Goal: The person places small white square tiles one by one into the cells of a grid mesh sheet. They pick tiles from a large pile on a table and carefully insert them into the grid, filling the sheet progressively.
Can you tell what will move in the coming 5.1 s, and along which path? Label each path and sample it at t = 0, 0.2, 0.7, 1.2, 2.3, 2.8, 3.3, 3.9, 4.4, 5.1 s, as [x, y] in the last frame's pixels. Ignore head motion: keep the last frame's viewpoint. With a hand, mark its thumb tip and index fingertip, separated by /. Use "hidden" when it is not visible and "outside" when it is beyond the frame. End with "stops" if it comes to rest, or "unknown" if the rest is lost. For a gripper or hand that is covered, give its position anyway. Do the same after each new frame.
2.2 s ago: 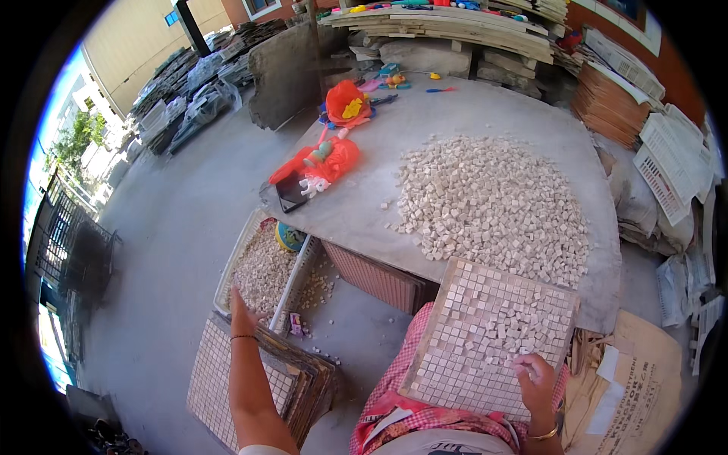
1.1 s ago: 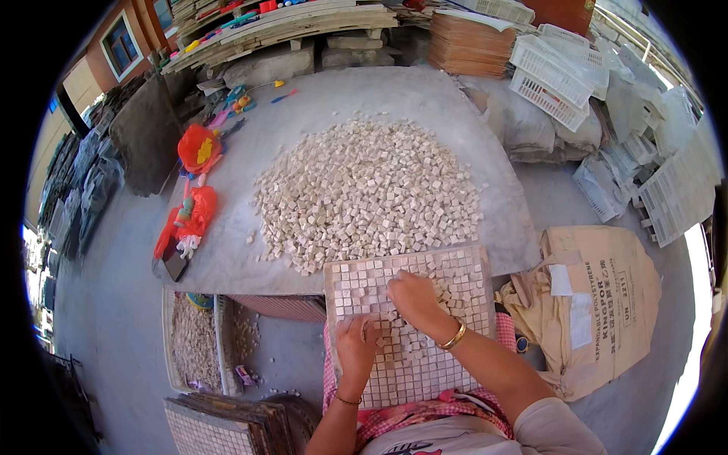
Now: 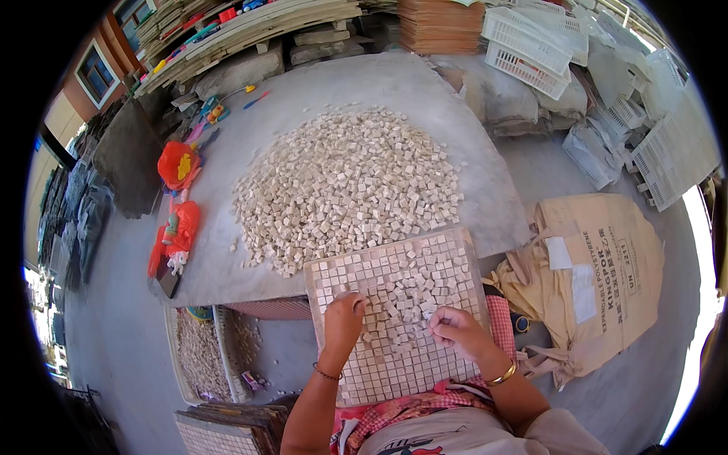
small white square tile: [433, 324] [434, 327] [431, 327] [435, 326] [388, 308] [385, 289] [370, 291] hidden hidden hidden
small white square tile: hidden hidden hidden hidden hidden hidden [332, 323] [362, 337] [360, 336] hidden
left hand: [364, 304]/[363, 301] [362, 303]/[358, 302] [365, 301]/[360, 296] [358, 302]/[355, 296] [365, 307]/[367, 299] [374, 304]/[375, 297] [336, 324]/[332, 319] [361, 336]/[361, 335] [355, 338]/[354, 335] [372, 308]/[373, 293]
right hand: [434, 330]/[433, 328] [434, 332]/[433, 330] [431, 332]/[428, 331] [435, 332]/[432, 331] [393, 312]/[390, 311] [396, 293]/[385, 289] [382, 309]/[374, 301] [385, 291]/[379, 288] [409, 286]/[402, 285] [455, 326]/[451, 324]

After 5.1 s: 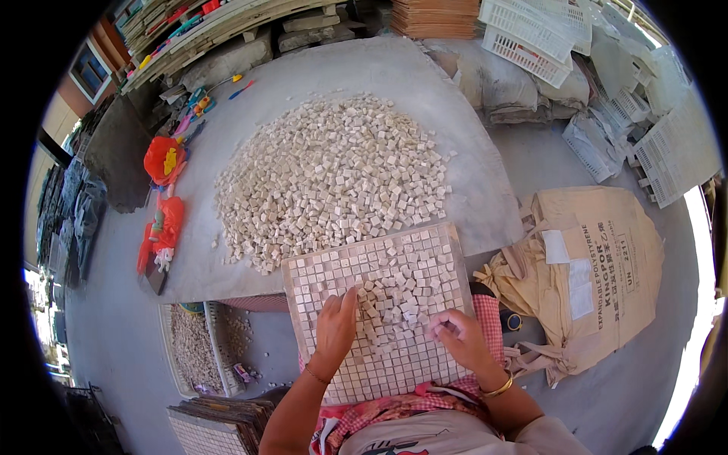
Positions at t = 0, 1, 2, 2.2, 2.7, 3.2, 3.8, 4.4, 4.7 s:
small white square tile: hidden hidden hidden hidden [381, 311] [363, 316] hidden hidden hidden
left hand: [352, 306]/[353, 292] [342, 306]/[341, 301] [346, 341]/[342, 331] [350, 341]/[348, 331] [351, 340]/[348, 331] [345, 340]/[340, 331] [345, 347]/[344, 344] [359, 347]/[359, 343] [349, 349]/[349, 345]
right hand: [438, 329]/[434, 326] [447, 327]/[442, 324] [369, 310]/[367, 307] [368, 318]/[367, 315] [384, 313]/[380, 313] [365, 331]/[369, 321] [381, 326]/[386, 321] [369, 319]/[364, 309] [367, 318]/[368, 311]

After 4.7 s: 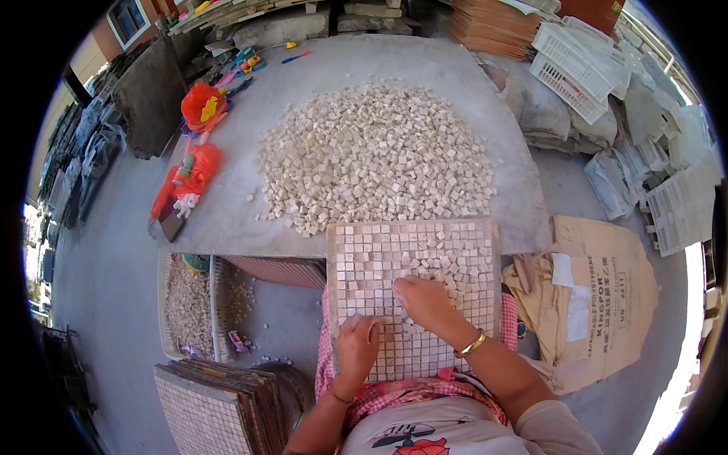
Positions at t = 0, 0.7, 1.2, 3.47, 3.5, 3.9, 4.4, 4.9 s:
left hand: [377, 326]/[378, 322] [387, 296]/[383, 294] [384, 306]/[383, 302] [384, 317]/[385, 309] [384, 317]/[385, 309] [384, 316]/[383, 310] [333, 325]/[340, 326] [374, 350]/[374, 336]
right hand: [401, 298]/[403, 291] [406, 320]/[407, 311] [424, 321]/[422, 314] [424, 335]/[424, 326] [424, 336]/[423, 326] [411, 333]/[409, 326] [393, 339]/[397, 338] [412, 326]/[415, 322]

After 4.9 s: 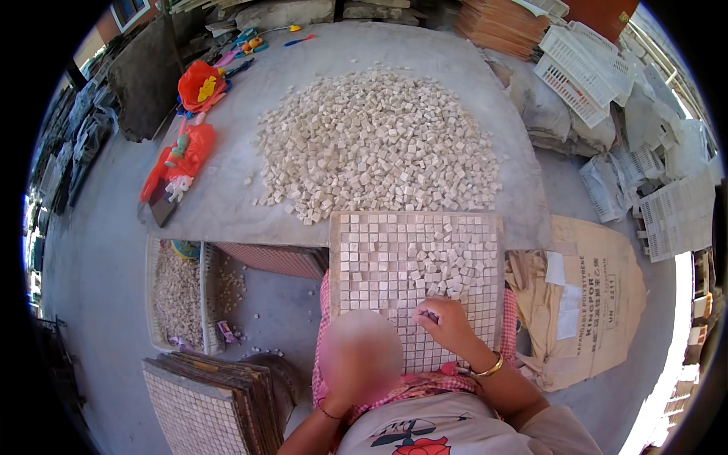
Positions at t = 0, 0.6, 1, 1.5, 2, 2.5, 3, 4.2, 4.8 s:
small white square tile: hidden hidden hidden hidden hidden hidden [423, 324] [431, 308] hidden
left hand: [375, 344]/[375, 330] [381, 348]/[388, 324] [369, 322]/[367, 312] [378, 318]/[375, 321] [395, 340]/[395, 333] [401, 340]/[396, 331] [387, 325]/[388, 330] [412, 301]/[412, 289] [371, 307]/[370, 303]
right hand: [415, 319]/[418, 315] [405, 340]/[402, 330] [411, 336]/[411, 329] [436, 328]/[435, 321] [428, 334]/[426, 325] [427, 331]/[427, 319] [427, 327]/[428, 322] [433, 315]/[436, 310] [414, 308]/[415, 299]

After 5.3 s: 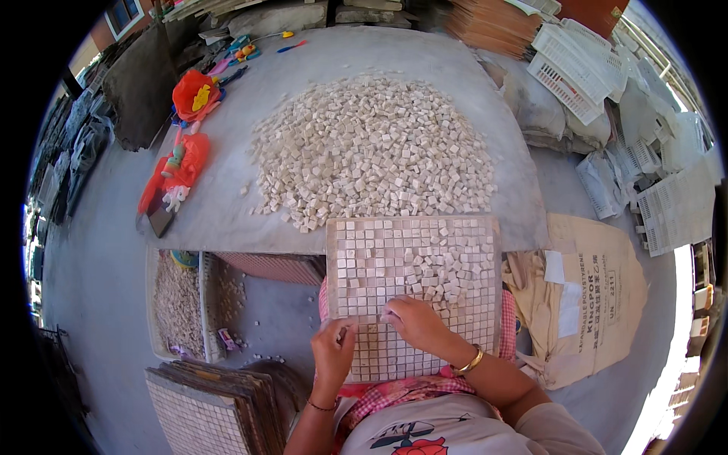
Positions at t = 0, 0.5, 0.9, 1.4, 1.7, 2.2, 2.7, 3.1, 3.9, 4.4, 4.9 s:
small white square tile: hidden hidden hidden hidden hidden hidden hidden hidden hidden [364, 326] [397, 322]
left hand: [354, 327]/[351, 324] [369, 329]/[370, 324] [374, 330]/[374, 326] [375, 327]/[376, 322] [392, 315]/[391, 311] [393, 312]/[391, 310] [395, 303]/[390, 300] [392, 302]/[389, 304] [394, 302]/[392, 301] [359, 310]/[370, 314] [399, 331]/[396, 327]
right hand: [387, 318]/[389, 312] [391, 312]/[395, 306] [422, 295]/[421, 282] [398, 318]/[402, 305] [422, 305]/[425, 300] [408, 299]/[407, 289] [447, 302]/[443, 302] [426, 322]/[428, 321] [439, 329]/[437, 325] [432, 319]/[427, 313] [433, 328]/[432, 318]

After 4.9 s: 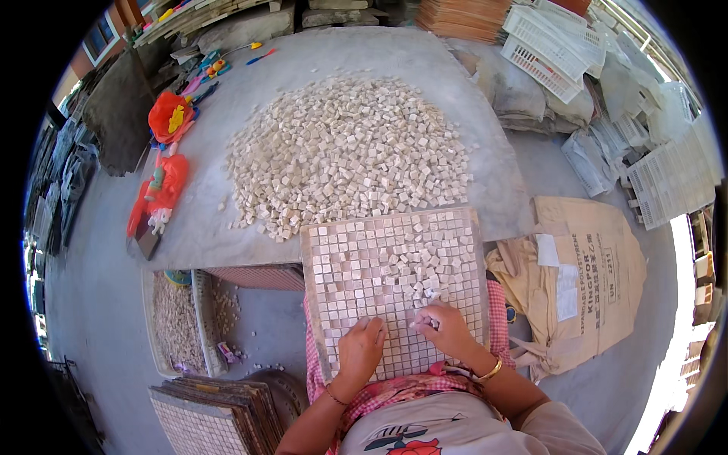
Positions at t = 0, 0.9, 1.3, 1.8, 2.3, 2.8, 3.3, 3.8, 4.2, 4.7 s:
small white square tile: hidden hidden hidden hidden hidden [420, 266] [383, 249] hidden hidden hidden
left hand: [384, 331]/[381, 328] [385, 290]/[382, 284] [387, 289]/[384, 279] [383, 294]/[380, 288] [382, 299]/[381, 297] [386, 298]/[383, 296] [382, 297]/[378, 295] [373, 302]/[373, 300] [369, 303]/[370, 302] [360, 304]/[362, 303]
right hand: [418, 326]/[416, 316] [414, 311]/[419, 306] [432, 306]/[429, 308] [397, 289]/[393, 283] [390, 290]/[392, 287] [422, 266]/[416, 269] [384, 257]/[389, 259] [393, 273]/[393, 263] [389, 264]/[388, 263] [380, 269]/[386, 267]

